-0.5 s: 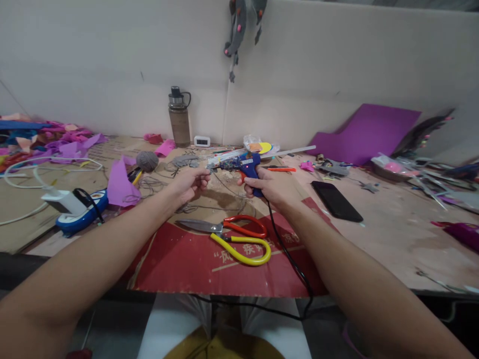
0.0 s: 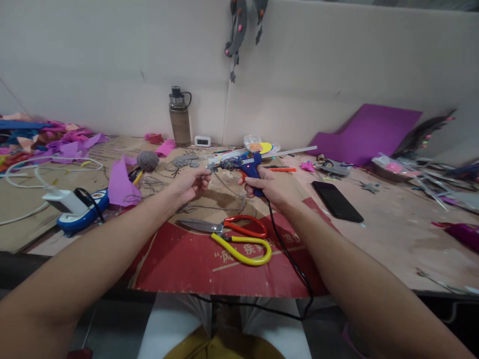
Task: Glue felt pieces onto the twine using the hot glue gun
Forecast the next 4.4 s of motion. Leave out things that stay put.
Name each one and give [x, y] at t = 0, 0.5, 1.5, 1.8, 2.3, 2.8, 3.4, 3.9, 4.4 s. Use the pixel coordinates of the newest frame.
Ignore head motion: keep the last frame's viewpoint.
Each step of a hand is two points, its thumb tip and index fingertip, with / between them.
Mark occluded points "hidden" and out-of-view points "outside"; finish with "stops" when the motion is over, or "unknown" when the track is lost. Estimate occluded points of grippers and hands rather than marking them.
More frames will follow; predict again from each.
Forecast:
blue hot glue gun: [249, 165] [251, 164] [250, 163] [250, 163] [249, 164] [251, 163] [251, 163] [251, 164] [261, 169]
grey twine: [215, 176] [215, 176] [215, 176] [215, 176] [215, 176] [215, 175] [215, 176] [214, 175] [200, 186]
right hand: [244, 180]/[247, 173] [245, 180]/[249, 174] [244, 180]/[248, 176] [245, 180]/[249, 176] [244, 181]/[247, 174] [246, 180]/[249, 174] [244, 180]/[249, 174] [246, 180]/[249, 175] [256, 179]/[260, 178]

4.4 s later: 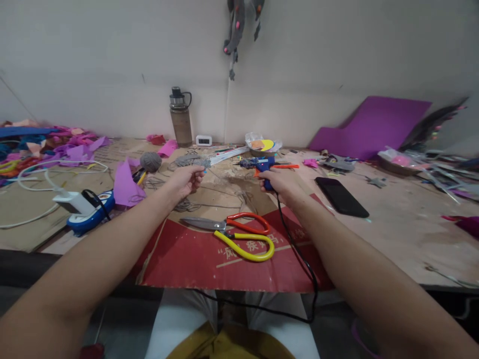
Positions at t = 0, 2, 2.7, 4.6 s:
blue hot glue gun: [263, 166] [268, 179] stops
red and yellow scissors: [232, 232] [226, 232] [260, 217] [197, 242]
grey twine: [202, 184] hidden [208, 200] [175, 195]
right hand: [258, 176]/[262, 175] [243, 239]/[235, 227] [246, 223]/[238, 218] [215, 210]/[208, 207]

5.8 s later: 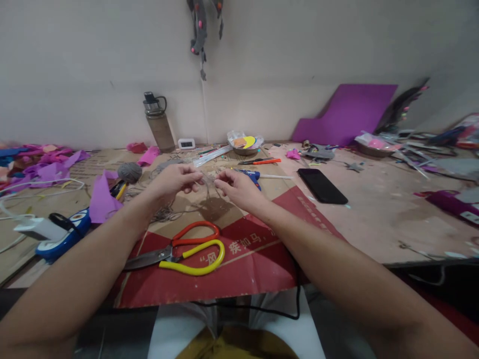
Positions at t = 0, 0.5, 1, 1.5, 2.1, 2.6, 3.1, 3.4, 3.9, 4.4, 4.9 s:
blue hot glue gun: [252, 177] [247, 177] [249, 174] [243, 171] [248, 171] stops
red and yellow scissors: [178, 254] [178, 254] [178, 254] [178, 254] [177, 254] [224, 207] [230, 215] stops
grey twine: [172, 209] [163, 205] [158, 207] [159, 206] [157, 206] [156, 209] [172, 207] [178, 206] [175, 207] [177, 208] [164, 206]
left hand: [204, 174]/[201, 180] [161, 152]/[160, 153] [148, 145]/[146, 149] [156, 152]/[155, 154] [159, 154]/[158, 154] [183, 165]/[184, 169] [196, 168]/[202, 179] [198, 167]/[205, 181] [199, 169]/[207, 182] [208, 187]/[207, 188] [193, 171]/[191, 169]
right hand: [215, 181]/[218, 185] [247, 188]/[251, 180] [260, 181]/[259, 174] [251, 177]/[252, 171] [202, 254]/[190, 237] [229, 192]/[226, 184] [206, 184]/[204, 173] [203, 185]/[202, 181] [206, 183]/[207, 178] [211, 173]/[215, 176] [214, 164]/[213, 172]

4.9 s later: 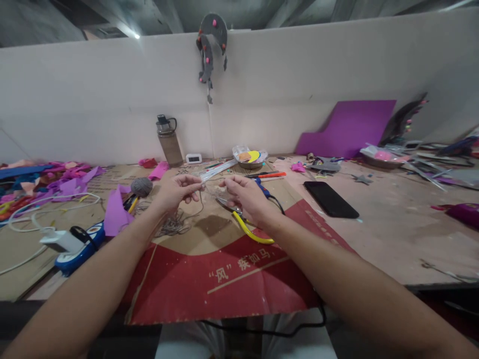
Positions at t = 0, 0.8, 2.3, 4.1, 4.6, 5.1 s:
grey twine: [176, 218] [179, 226] [162, 224] [159, 220] [167, 222] [175, 222]
left hand: [203, 185]/[201, 183] [212, 196]/[222, 192] [159, 181]/[153, 181] [129, 134]/[131, 136] [186, 203]/[190, 196] [200, 174]/[202, 174]
right hand: [223, 179]/[222, 186] [248, 155]/[243, 162] [231, 172]/[229, 178] [236, 169]/[261, 198] [322, 295]/[302, 281] [253, 223]/[249, 215]

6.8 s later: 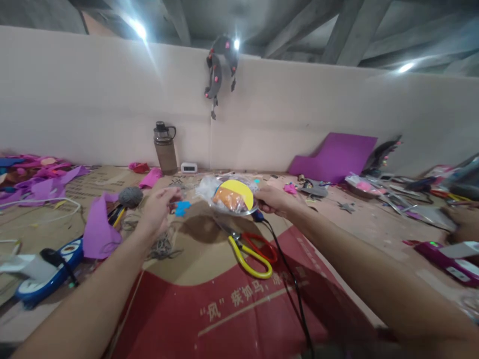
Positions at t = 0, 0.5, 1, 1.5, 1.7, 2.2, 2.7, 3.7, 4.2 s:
metal bowl with plastic bag: [232, 199] [207, 268] stops
felt circles with orange packet: [234, 195] [217, 256] [212, 256] [213, 267] [217, 267] [212, 250] [212, 250] [212, 215] [204, 200]
small pink and blue felt pieces: hidden hidden [204, 239] [204, 239] [204, 239] [204, 239] [204, 239] [204, 239] [216, 259]
left hand: [179, 188]/[180, 191] [195, 199]/[196, 206] [207, 225]/[199, 231] [205, 225]/[202, 229] [204, 219]/[201, 221] [209, 219]/[207, 232] [208, 253]/[211, 234] [204, 223]/[214, 214] [198, 209]/[206, 201]
right hand: [252, 196]/[253, 200] [241, 223]/[237, 215] [220, 276]/[213, 233] [226, 275]/[216, 279] [230, 271]/[221, 271] [222, 256]/[216, 246] [223, 254]/[217, 245] [235, 221]/[235, 217] [216, 267]/[219, 260]

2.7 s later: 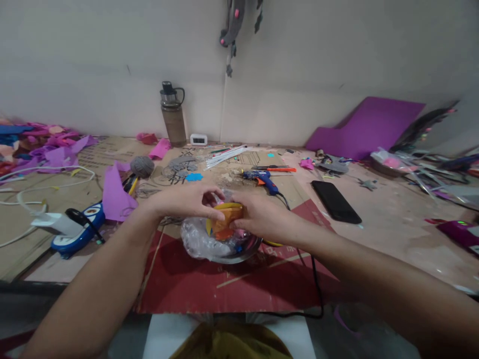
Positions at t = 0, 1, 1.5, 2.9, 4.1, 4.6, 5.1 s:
felt circles with orange packet: [227, 217] [227, 183] [220, 168] [222, 171] [222, 170] [224, 172] [227, 184]
small pink and blue felt pieces: [221, 206] [221, 206] [232, 226] [227, 222] [238, 218] [230, 221] [228, 223]
left hand: [224, 219]/[225, 203] [220, 191]/[228, 183] [214, 176]/[221, 169] [216, 178]/[225, 168] [218, 179]/[227, 171] [214, 182]/[223, 166] [214, 196]/[226, 177]
right hand: [238, 222]/[231, 213] [252, 190]/[251, 187] [231, 233]/[232, 227] [225, 237]/[226, 230] [238, 215]/[240, 222] [232, 220]/[227, 221] [233, 222]/[226, 215]

